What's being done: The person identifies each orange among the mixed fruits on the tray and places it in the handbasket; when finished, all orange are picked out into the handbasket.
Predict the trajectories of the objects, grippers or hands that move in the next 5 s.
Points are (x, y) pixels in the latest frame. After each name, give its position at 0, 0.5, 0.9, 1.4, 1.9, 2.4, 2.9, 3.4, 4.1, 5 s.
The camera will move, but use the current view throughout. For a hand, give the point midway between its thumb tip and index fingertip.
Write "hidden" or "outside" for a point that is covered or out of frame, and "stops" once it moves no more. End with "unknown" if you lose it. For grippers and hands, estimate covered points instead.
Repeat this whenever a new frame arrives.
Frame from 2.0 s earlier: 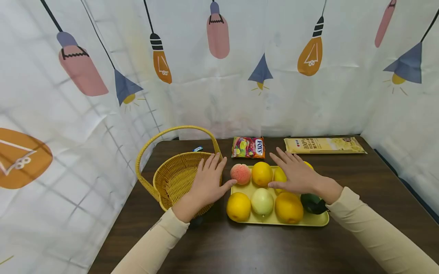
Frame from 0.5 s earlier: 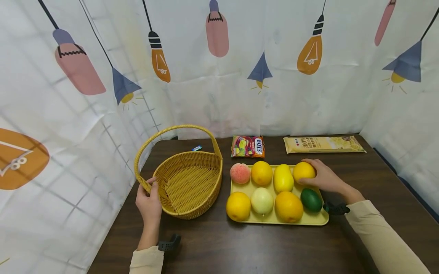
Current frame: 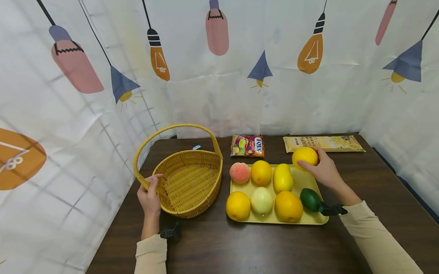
orange: (305, 158) (263, 162) (236, 170) (215, 175) (194, 182) (181, 179) (174, 177) (177, 176) (176, 182) (173, 186)
right hand: (299, 154) (255, 159) (227, 167) (203, 174) (182, 181) (170, 178) (163, 176) (166, 175) (164, 183) (164, 187)

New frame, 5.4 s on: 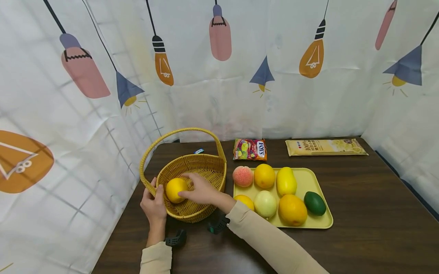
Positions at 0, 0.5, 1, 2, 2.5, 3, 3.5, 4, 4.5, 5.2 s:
orange: (244, 206) (244, 206) (244, 206) (244, 206) (242, 211) (243, 210) (241, 206) (238, 187) (233, 174) (211, 179)
right hand: (171, 186) (185, 189) (199, 197) (231, 202) (229, 211) (230, 210) (228, 205) (226, 186) (225, 171) (203, 177)

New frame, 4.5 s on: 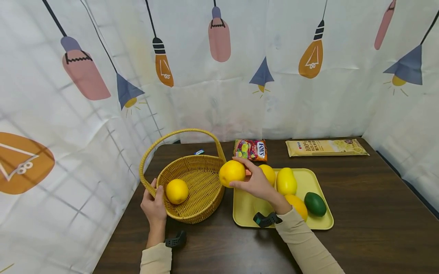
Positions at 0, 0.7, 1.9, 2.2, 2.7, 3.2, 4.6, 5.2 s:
orange: (232, 174) (210, 180) (186, 189) (186, 190) (186, 199) (185, 204) stops
right hand: (224, 172) (203, 178) (174, 187) (174, 188) (173, 201) (174, 206) (201, 194) (238, 201)

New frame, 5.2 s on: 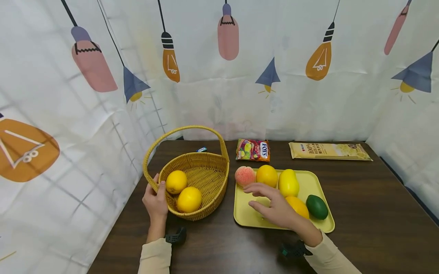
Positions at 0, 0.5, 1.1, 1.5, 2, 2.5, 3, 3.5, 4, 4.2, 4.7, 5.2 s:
orange: (297, 209) (297, 209) (297, 209) (297, 209) (294, 213) (294, 213) (292, 214) (294, 210) (297, 190) (294, 185) (274, 177) (248, 176)
right hand: (241, 200) (280, 190) (295, 189) (287, 199) (288, 210) (288, 214) (284, 215) (286, 209) (293, 188) (292, 182) (270, 175) (242, 173)

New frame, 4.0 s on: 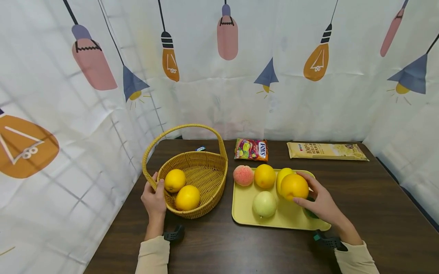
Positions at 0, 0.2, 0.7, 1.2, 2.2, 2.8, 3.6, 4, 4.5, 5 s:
orange: (294, 188) (292, 183) (271, 176) (246, 174) (206, 173) (200, 171) (195, 169) (195, 171) (194, 173) (195, 175)
right hand: (291, 186) (289, 181) (268, 174) (241, 171) (197, 172) (191, 167) (187, 166) (186, 168) stops

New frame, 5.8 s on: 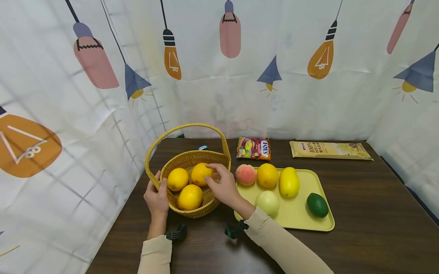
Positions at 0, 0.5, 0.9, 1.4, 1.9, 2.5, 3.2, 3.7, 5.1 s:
orange: (268, 176) (268, 176) (268, 176) (268, 176) (268, 176) (268, 176) (267, 175) (266, 175) (243, 170)
right hand: (198, 173) (221, 172) (234, 167) (259, 157) (283, 153) (271, 161) (260, 172) (259, 174) (234, 168)

